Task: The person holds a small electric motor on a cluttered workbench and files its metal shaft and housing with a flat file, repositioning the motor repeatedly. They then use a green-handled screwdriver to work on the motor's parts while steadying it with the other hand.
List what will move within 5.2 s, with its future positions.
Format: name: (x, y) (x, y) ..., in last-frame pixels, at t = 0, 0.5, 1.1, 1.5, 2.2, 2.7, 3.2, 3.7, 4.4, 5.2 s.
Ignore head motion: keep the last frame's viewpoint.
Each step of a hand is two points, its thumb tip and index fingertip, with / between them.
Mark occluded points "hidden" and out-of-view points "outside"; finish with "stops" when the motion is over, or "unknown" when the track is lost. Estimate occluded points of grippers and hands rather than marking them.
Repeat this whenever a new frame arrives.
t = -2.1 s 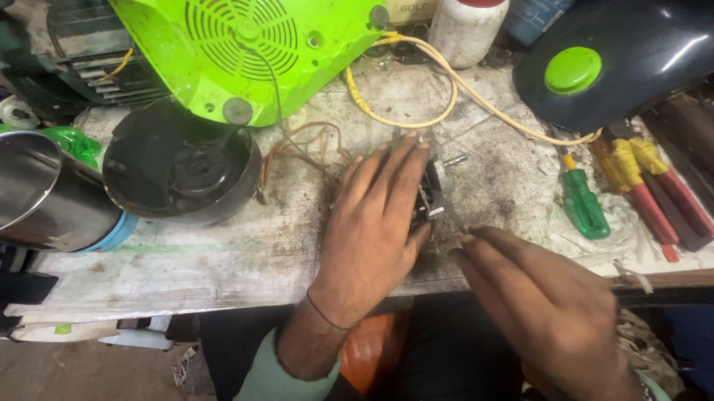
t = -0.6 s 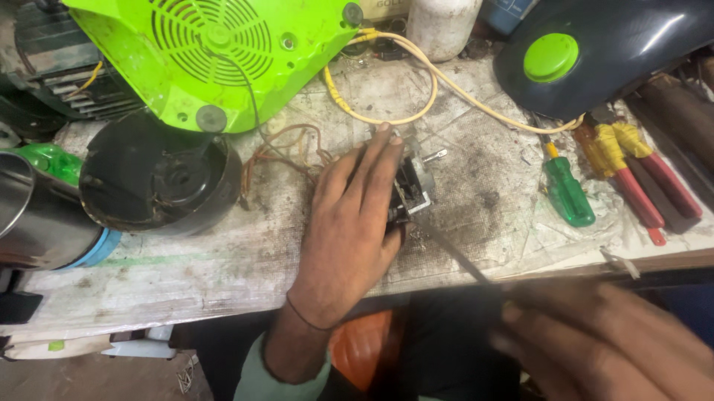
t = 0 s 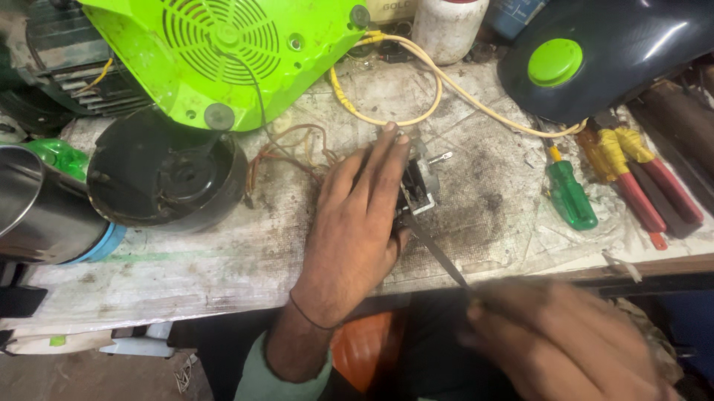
flat file with black and yellow handle: (464, 285) (521, 268) (486, 229) (448, 239) (437, 242) (474, 217) (484, 212) (474, 220) (519, 218) (502, 234)
left hand: (404, 235)/(400, 138) (413, 239)/(389, 133) (417, 228)/(381, 130) (421, 222)/(388, 141) (408, 230)/(392, 147) (418, 223)/(393, 147) (418, 224)/(392, 151) (419, 223)/(392, 149) (419, 223)/(392, 150) (410, 226)/(389, 152)
right hand: (447, 328)/(479, 308) (506, 310)/(542, 283) (485, 257)/(525, 232) (432, 239)/(438, 214) (423, 226)/(421, 198) (456, 196)/(457, 175) (466, 189)/(464, 165) (463, 196)/(464, 170) (494, 199)/(484, 181) (462, 216)/(455, 201)

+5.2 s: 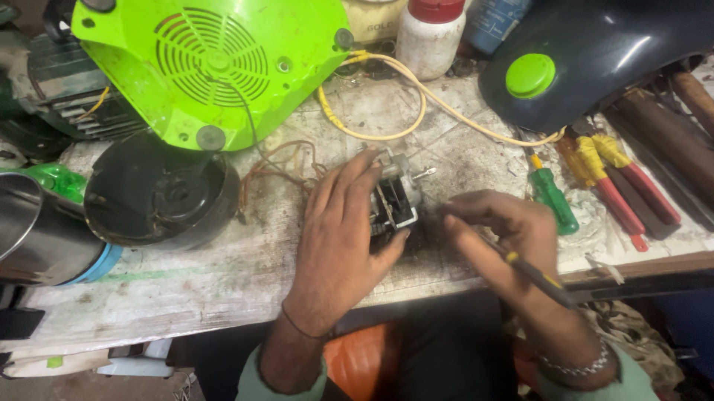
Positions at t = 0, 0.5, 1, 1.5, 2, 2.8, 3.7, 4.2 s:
flat file with black and yellow handle: (489, 241) (496, 231) (493, 239) (491, 229) (510, 236) (509, 245) (496, 250) (475, 263)
left hand: (400, 236)/(376, 165) (403, 234)/(377, 168) (409, 234)/(379, 165) (410, 234)/(381, 163) (408, 235)/(378, 165) (409, 241)/(368, 149) (372, 252)/(339, 145) (404, 265)/(367, 152)
right hand: (450, 225)/(443, 210) (463, 217)/(457, 209) (460, 215)/(456, 214) (463, 219)/(458, 214) (478, 210)/(471, 207) (475, 219)/(471, 211) (460, 224)/(462, 221) (449, 232)/(458, 224)

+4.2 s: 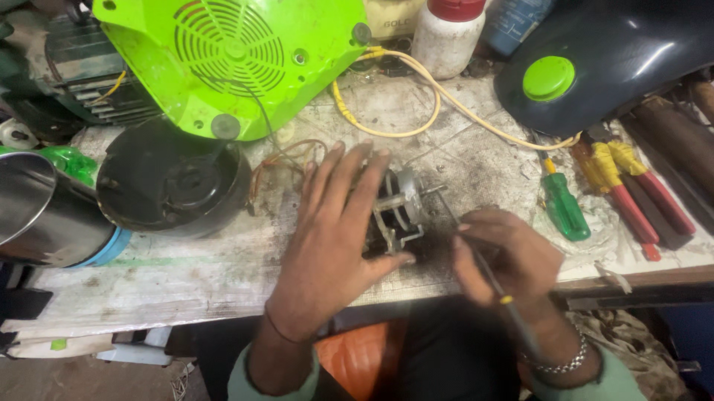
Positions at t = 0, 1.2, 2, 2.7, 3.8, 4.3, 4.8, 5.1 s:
flat file with black and yellow handle: (483, 265) (462, 266) (464, 274) (445, 223) (441, 213) (447, 224) stops
left hand: (411, 264)/(380, 148) (418, 238)/(413, 167) (397, 209)/(417, 192) (415, 235)/(397, 142) (413, 236)/(398, 177) stops
right hand: (457, 233)/(467, 225) (438, 245)/(460, 236) (471, 316)/(486, 292) (450, 272)/(445, 215) (446, 242)/(444, 212) (445, 245)/(462, 248) (440, 242)/(460, 247) (439, 239)/(461, 248)

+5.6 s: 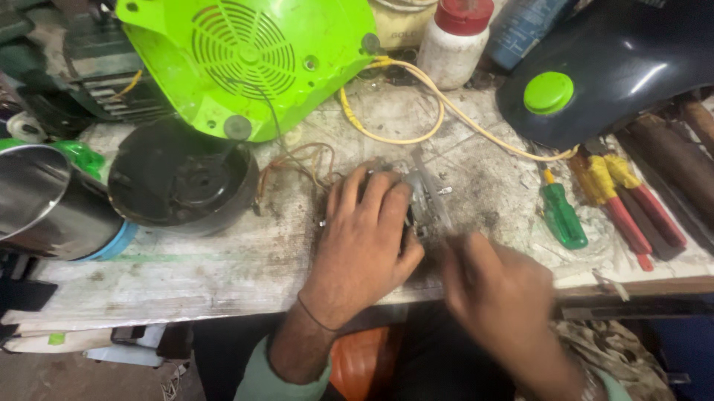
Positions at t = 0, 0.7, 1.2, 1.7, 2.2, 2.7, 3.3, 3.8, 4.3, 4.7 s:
flat file with black and yellow handle: (450, 232) (444, 228) (447, 230) (459, 232) (452, 237) (445, 223) (455, 221) (464, 243) (461, 218) (470, 199)
right hand: (445, 251)/(457, 249) (441, 247)/(459, 255) (449, 253)/(464, 249) (454, 253)/(467, 227) (448, 258)/(456, 225) (445, 245)/(455, 224) (453, 240)/(465, 217) (459, 261)/(471, 233) (462, 245)/(473, 223) (474, 243)/(477, 199)

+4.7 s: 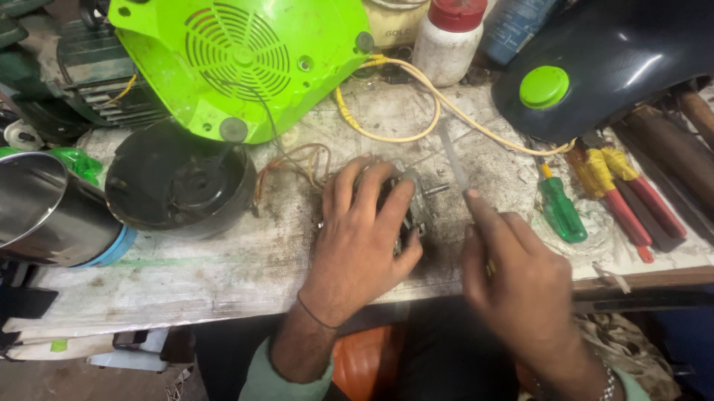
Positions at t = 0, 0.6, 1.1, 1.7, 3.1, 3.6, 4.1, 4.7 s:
flat file with black and yellow handle: (469, 195) (443, 211) (442, 201) (436, 221) (440, 213) (454, 236) (441, 219) (444, 236)
left hand: (413, 235)/(409, 183) (413, 236)/(410, 183) (415, 225)/(413, 167) (409, 236)/(408, 177) stops
right hand: (473, 239)/(475, 195) (441, 247)/(437, 205) (441, 233)/(438, 191) (442, 263)/(437, 219) (444, 244)/(439, 204) (459, 270)/(448, 223) (445, 255)/(442, 218) (455, 283)/(447, 236)

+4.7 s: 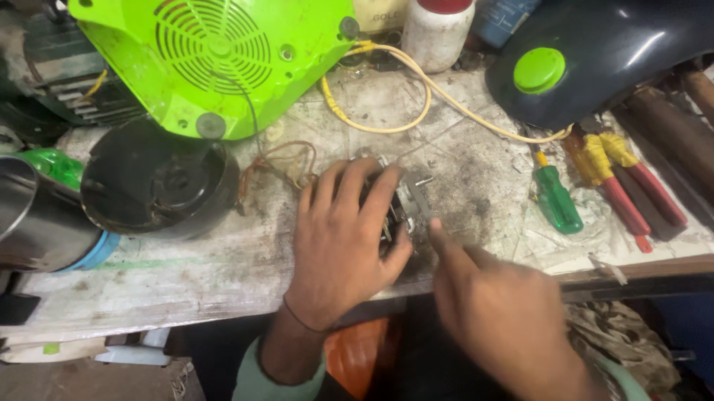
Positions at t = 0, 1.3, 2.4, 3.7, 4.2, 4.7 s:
flat file with black and yellow handle: (437, 228) (439, 234) (441, 244) (438, 236) (434, 223) (443, 233)

